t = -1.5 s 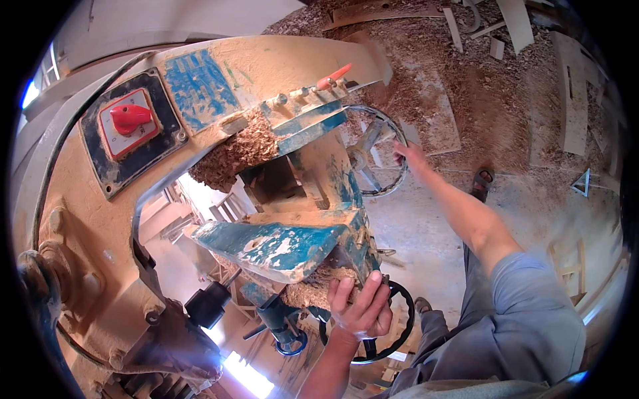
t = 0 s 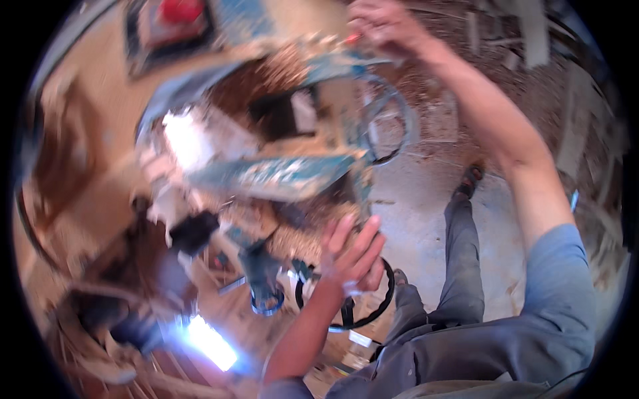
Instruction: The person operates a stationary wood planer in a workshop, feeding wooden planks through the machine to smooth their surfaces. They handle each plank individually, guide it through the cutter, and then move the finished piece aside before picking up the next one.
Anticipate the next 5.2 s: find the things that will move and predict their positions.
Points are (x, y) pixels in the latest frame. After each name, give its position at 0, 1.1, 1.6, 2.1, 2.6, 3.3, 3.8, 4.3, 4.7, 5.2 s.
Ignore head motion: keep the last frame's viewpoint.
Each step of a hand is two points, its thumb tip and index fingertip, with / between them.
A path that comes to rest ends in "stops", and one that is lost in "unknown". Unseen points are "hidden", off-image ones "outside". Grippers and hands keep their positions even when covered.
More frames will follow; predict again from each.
black handwheel: (345, 291) (345, 291) (345, 291) (369, 248) (380, 254) (373, 263) (373, 262) (364, 269) (355, 278) (353, 280)
long teal lever: hidden hidden hidden hidden outside outside (392, 364) (395, 363) (397, 362) (390, 388)
small orange handle: (352, 41) (352, 90) hidden hidden hidden hidden hidden hidden hidden hidden
left hand: (373, 254)/(380, 239) (377, 246)/(382, 236) (351, 330)/(348, 327) (313, 251)/(317, 246) (329, 244)/(333, 243) (332, 245)/(331, 244) (336, 240)/(334, 239) (333, 246)/(335, 239) (327, 248)/(327, 244) (330, 246)/(332, 242)
right hand: (360, 27)/(360, 22) (464, 122)/(460, 114) (490, 348)/(493, 337) unknown

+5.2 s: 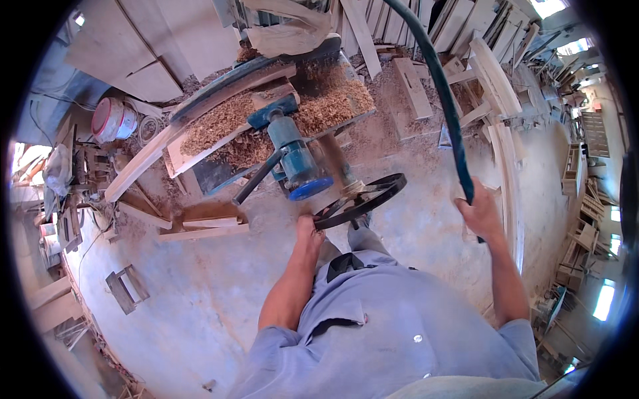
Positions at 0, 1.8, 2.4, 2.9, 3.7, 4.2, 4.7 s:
curved wooden plank: (188, 123) (188, 123) (188, 123) (199, 124) (205, 113) (255, 76) (255, 76)
dark clamp lever: (258, 179) (258, 179) (258, 179) (284, 155) (346, 138) (353, 139) (355, 140)
left hand: (314, 215)/(314, 212) (313, 206)/(318, 207) (177, 251)/(183, 249) (111, 192)/(118, 190) (113, 185)/(118, 183) (169, 134)/(173, 138) (177, 135)/(179, 133)

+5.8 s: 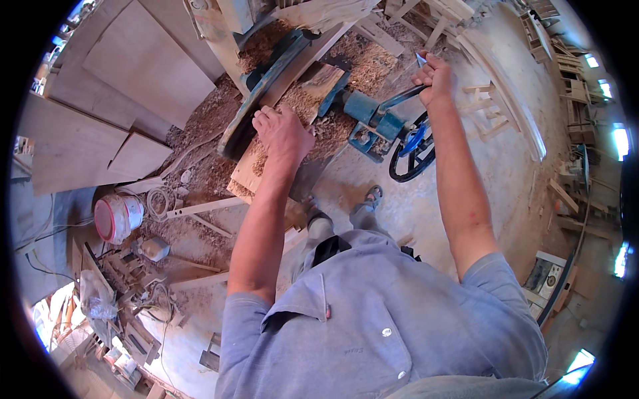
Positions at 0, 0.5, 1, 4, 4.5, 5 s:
curved wooden plank: (308, 58) (318, 52) (344, 24) stops
black handwheel: (416, 146) (416, 146) (416, 146) (409, 156) stops
long teal lever: hidden hidden hidden (532, 22) (516, 22) (510, 26)
dark clamp lever: (401, 98) (377, 125) (379, 121) (384, 136) stops
left hand: (307, 126)/(282, 111) (308, 118)/(289, 98) (274, 174)/(253, 154) (377, 187)/(369, 184) (382, 192)/(377, 191) (380, 195)/(374, 193)
right hand: (428, 55)/(422, 54) (362, 148)/(359, 144) (361, 150)/(359, 144) (588, 99)/(579, 67) (579, 105)/(569, 75) (578, 116)/(567, 83)

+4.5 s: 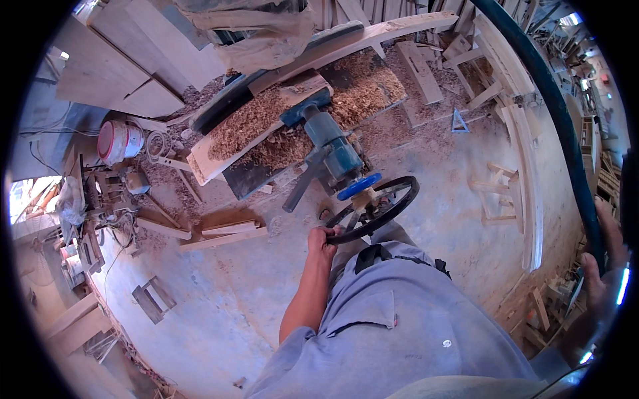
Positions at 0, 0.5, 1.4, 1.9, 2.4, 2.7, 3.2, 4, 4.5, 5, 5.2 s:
long teal lever: (554, 95) (545, 99) (457, 100) (493, 95) (532, 98) (576, 106) (555, 106) (506, 101) (410, 74) (586, 87) (514, 100)
right hand: (592, 249)/(599, 201) (582, 261)/(591, 209) (486, 227)/(492, 195) (534, 231)/(542, 195) unknown

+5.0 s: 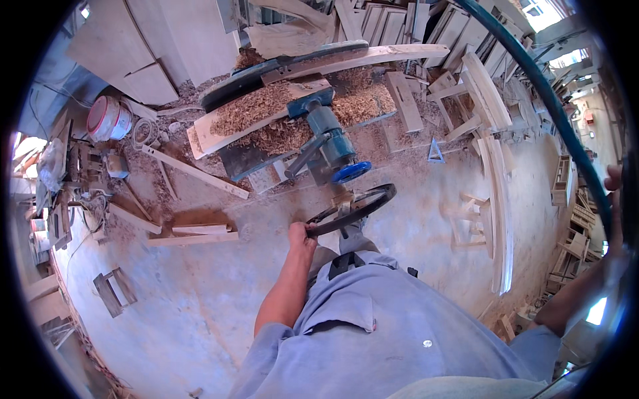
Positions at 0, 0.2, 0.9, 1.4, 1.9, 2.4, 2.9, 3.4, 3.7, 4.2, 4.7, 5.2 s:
long teal lever: (544, 88) (486, 104) (508, 102) (417, 94) (431, 94) (421, 96) (449, 86) (426, 85) (404, 85) (401, 86) (405, 84) (470, 91)
right hand: (602, 200)/(607, 167) (534, 228)/(541, 183) (541, 215)/(547, 185) (436, 213)/(441, 196) (452, 217)/(458, 199) (443, 220)/(448, 200) (489, 228)/(494, 199) (449, 216)/(453, 198) (420, 206)/(425, 195) (418, 210)/(423, 200) (416, 205)/(421, 195) (515, 209)/(521, 188)

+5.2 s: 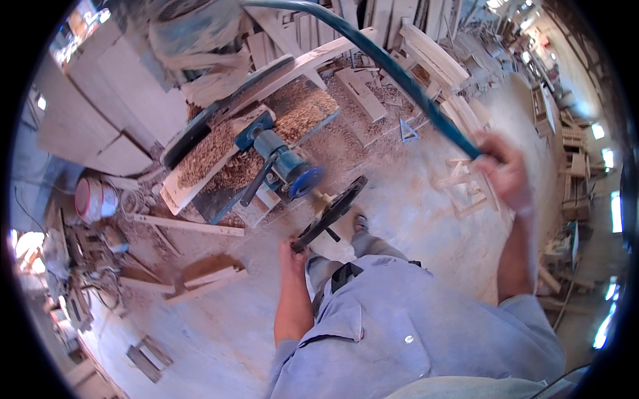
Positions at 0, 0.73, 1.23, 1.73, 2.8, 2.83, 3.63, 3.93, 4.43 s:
curved wooden plank: (295, 69) (295, 69) (295, 69) (295, 69) (330, 60) (336, 59) (426, 95) (440, 105) (460, 126)
long teal lever: (384, 62) outside stops
dark clamp lever: (258, 182) (258, 182) (258, 182) (257, 190) (339, 101) (340, 102) hidden hidden hidden
left hand: (294, 238)/(291, 238) (265, 243)/(273, 237) (262, 242)/(261, 237) (213, 247)/(211, 239) (350, 102)/(348, 100) (356, 99)/(354, 97) (367, 79)/(364, 80) (392, 84)/(379, 82) (442, 103)/(428, 104)
right hand: (479, 158)/(478, 135) (434, 292)/(433, 291) (423, 195)/(421, 190) (373, 85)/(366, 87) (361, 45)/(357, 45) (368, 44)/(363, 44) (468, 87)/(451, 65) (480, 102)/(462, 81) (475, 129)/(469, 126)

